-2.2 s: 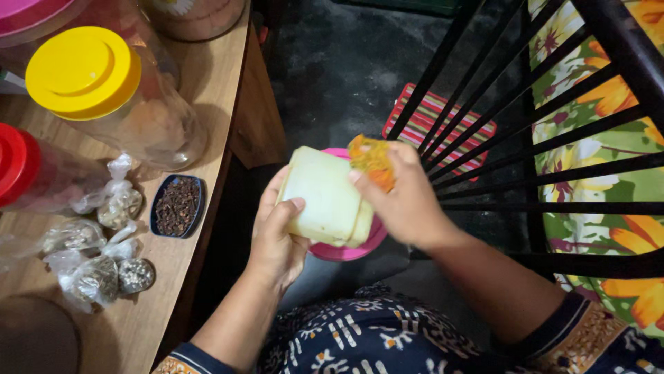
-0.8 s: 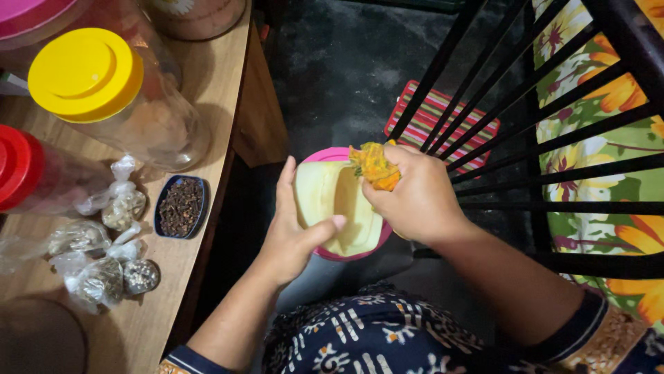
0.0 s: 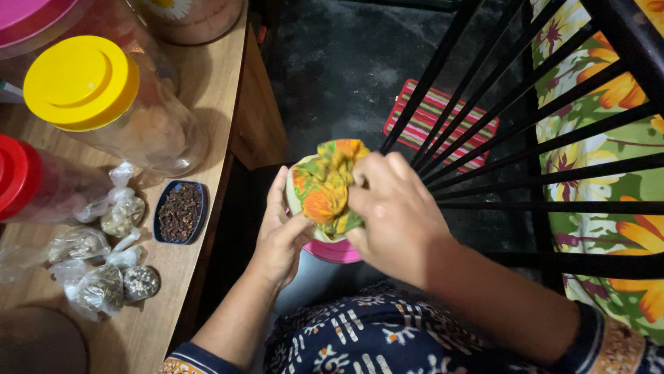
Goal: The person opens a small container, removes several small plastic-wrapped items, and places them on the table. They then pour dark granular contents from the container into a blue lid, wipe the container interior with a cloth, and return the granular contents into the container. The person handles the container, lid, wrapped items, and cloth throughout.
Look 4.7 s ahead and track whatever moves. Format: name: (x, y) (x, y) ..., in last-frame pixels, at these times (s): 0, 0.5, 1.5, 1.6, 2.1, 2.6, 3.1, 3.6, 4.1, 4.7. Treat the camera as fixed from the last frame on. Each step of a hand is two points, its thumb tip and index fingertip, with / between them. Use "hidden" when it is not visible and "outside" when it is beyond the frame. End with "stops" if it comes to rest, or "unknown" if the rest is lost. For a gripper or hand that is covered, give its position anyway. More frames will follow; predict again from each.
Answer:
small cream plastic container: (314, 203) (307, 197) (350, 200) (349, 199) (344, 185) (355, 199) (357, 193) (368, 203) (352, 183) (359, 192)
left hand: (312, 213)/(288, 166) (315, 206)/(276, 164) (329, 174)/(324, 140) (329, 170)/(325, 138) (321, 154)/(321, 131) (342, 173)/(336, 134) (342, 165)/(338, 132) (354, 172)/(347, 141) (329, 149)/(329, 120) (336, 155)/(336, 122)
right hand: (353, 231)/(350, 209) (347, 217)/(329, 183) (355, 207)/(334, 187) (357, 208)/(336, 191) (373, 182)/(349, 160) (386, 199)/(345, 185) (353, 277)/(324, 224) (391, 259)/(345, 229) (352, 244)/(322, 203) (378, 249)/(335, 219)

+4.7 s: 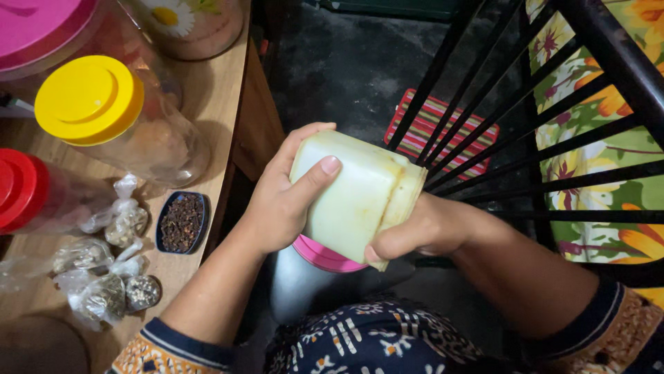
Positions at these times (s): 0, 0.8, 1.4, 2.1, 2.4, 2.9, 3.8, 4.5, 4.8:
small cream plastic container: (356, 197) (334, 207) (268, 208) (321, 209) (338, 204) (315, 194) (309, 186) (311, 181) (342, 184)
green, yellow and orange cloth: hidden (374, 218) (405, 194) (367, 183) (389, 159) (399, 164) (359, 189) (372, 186) (397, 179)
left hand: (333, 162)/(333, 130) (312, 174)/(314, 164) (220, 185)/(272, 177) (276, 178)/(299, 170) (323, 207)/(292, 150) (319, 184)/(292, 149) (262, 169)/(316, 155) (274, 188)/(317, 165) (325, 205)/(297, 168)
right hand: (374, 253)/(333, 224) (384, 228)/(346, 197) (424, 198)/(397, 166) (351, 204)/(349, 169) (369, 184)/(372, 160) (388, 157)/(392, 132) (356, 207)/(350, 172) (380, 175)/(357, 160) (395, 168)/(373, 162)

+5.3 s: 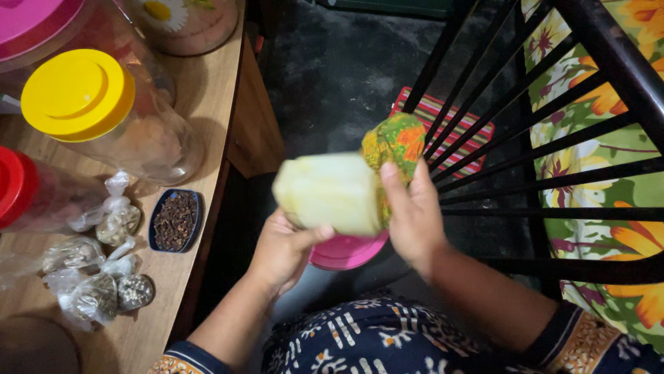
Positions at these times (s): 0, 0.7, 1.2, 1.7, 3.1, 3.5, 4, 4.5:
small cream plastic container: (328, 193) (324, 214) (339, 202) (326, 199) (325, 199) (314, 200) (321, 198) (336, 218)
green, yellow and orange cloth: (393, 151) (365, 184) (387, 172) (392, 176) (364, 168) (332, 190) (351, 188) (363, 166)
left hand: (332, 225)/(328, 194) (326, 246)/(337, 242) (342, 235)/(266, 173) (339, 231)/(278, 169) (338, 247)/(296, 159) (344, 236)/(308, 158) (339, 235)/(302, 157) (333, 220)/(309, 163)
right hand: (385, 170)/(380, 150) (364, 173)/(357, 152) (369, 193)/(376, 169) (387, 177)/(376, 155) (345, 184)/(344, 164) (342, 217)/(339, 190) (359, 209)/(356, 189) (375, 173)/(362, 155)

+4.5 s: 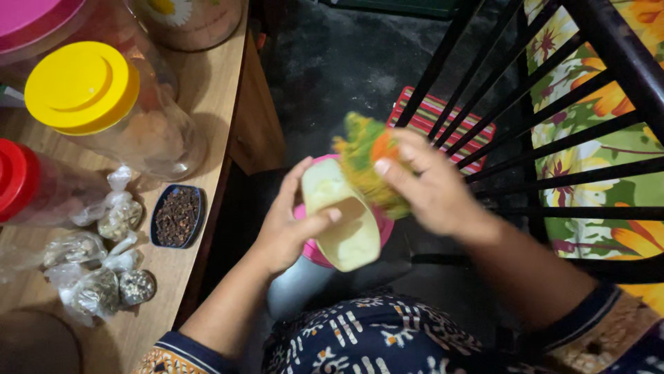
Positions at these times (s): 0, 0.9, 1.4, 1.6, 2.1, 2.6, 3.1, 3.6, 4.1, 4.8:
small cream plastic container: (340, 213) (329, 186) (344, 198) (348, 201) (347, 202) (317, 182) (300, 176) (317, 168) (310, 175) (314, 177)
green, yellow and orange cloth: (369, 161) (395, 210) (390, 156) (397, 164) (389, 152) (385, 186) (363, 208) (388, 195) (379, 194) (386, 190)
left hand: (338, 214)/(314, 157) (335, 234)/(291, 151) (318, 203)/(307, 173) (335, 210)/(321, 182) (319, 192)/(342, 193) (268, 179)/(316, 168) (256, 185)/(295, 168) (268, 180)/(303, 164) (273, 186)/(308, 173) (284, 178)/(310, 173)
right hand: (381, 168)/(368, 150) (390, 168)/(365, 178) (385, 162)/(370, 155) (386, 163)/(374, 162) (384, 155)/(384, 147) (382, 202)/(379, 182) (369, 230)/(360, 205) (390, 214)/(378, 193) (364, 199)/(366, 174) (373, 200)/(374, 183)

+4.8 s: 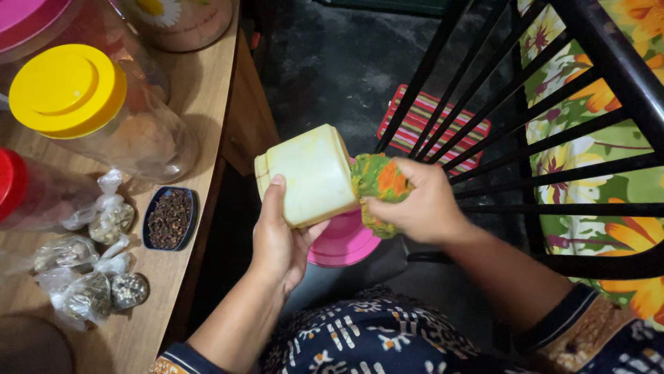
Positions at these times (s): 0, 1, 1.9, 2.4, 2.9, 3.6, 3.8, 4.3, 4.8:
small cream plastic container: (307, 177) (320, 186) (312, 184) (316, 187) (319, 189) (327, 196) (327, 188) (328, 188) (316, 177)
green, yellow and orange cloth: (380, 189) (390, 191) (386, 203) (385, 203) (385, 206) (382, 211) (378, 208) (382, 189) (378, 198)
left hand: (277, 178)/(304, 173) (284, 186)/(313, 181) (276, 186)/(304, 180) (283, 186)/(310, 186) (290, 188)/(314, 186) (337, 216)/(297, 169) (344, 216)/(328, 201) (290, 187)/(321, 188) (298, 188)/(321, 187)
right hand: (366, 199)/(367, 182) (373, 196)/(370, 173) (392, 176)/(371, 174) (383, 188)/(373, 163) (386, 175)/(376, 174) (365, 181)/(367, 172) (353, 184)/(357, 162) (390, 151)/(382, 153) (359, 197)/(358, 171)

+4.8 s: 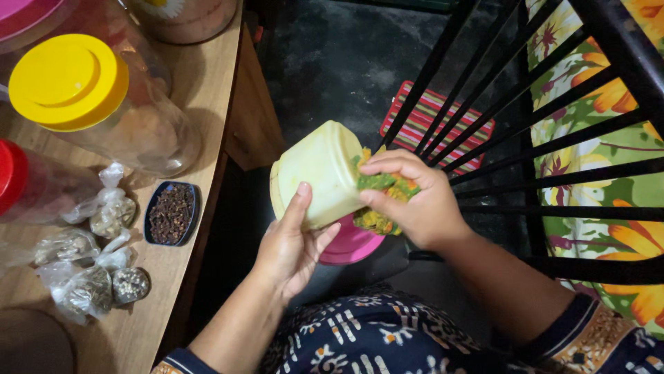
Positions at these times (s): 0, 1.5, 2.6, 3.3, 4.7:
small cream plastic container: (319, 176) (322, 183) (324, 170) (324, 188) (310, 185)
green, yellow and orange cloth: (382, 197) (383, 199) (393, 168) (373, 195) (379, 186)
left hand: (301, 187)/(323, 186) (310, 192)/(325, 192) (322, 183)/(331, 174) (326, 198)/(334, 193) (333, 214)/(278, 164)
right hand: (363, 196)/(362, 170) (368, 194)/(365, 176) (406, 167)/(398, 139) (364, 192)/(364, 155) (378, 170)/(363, 153)

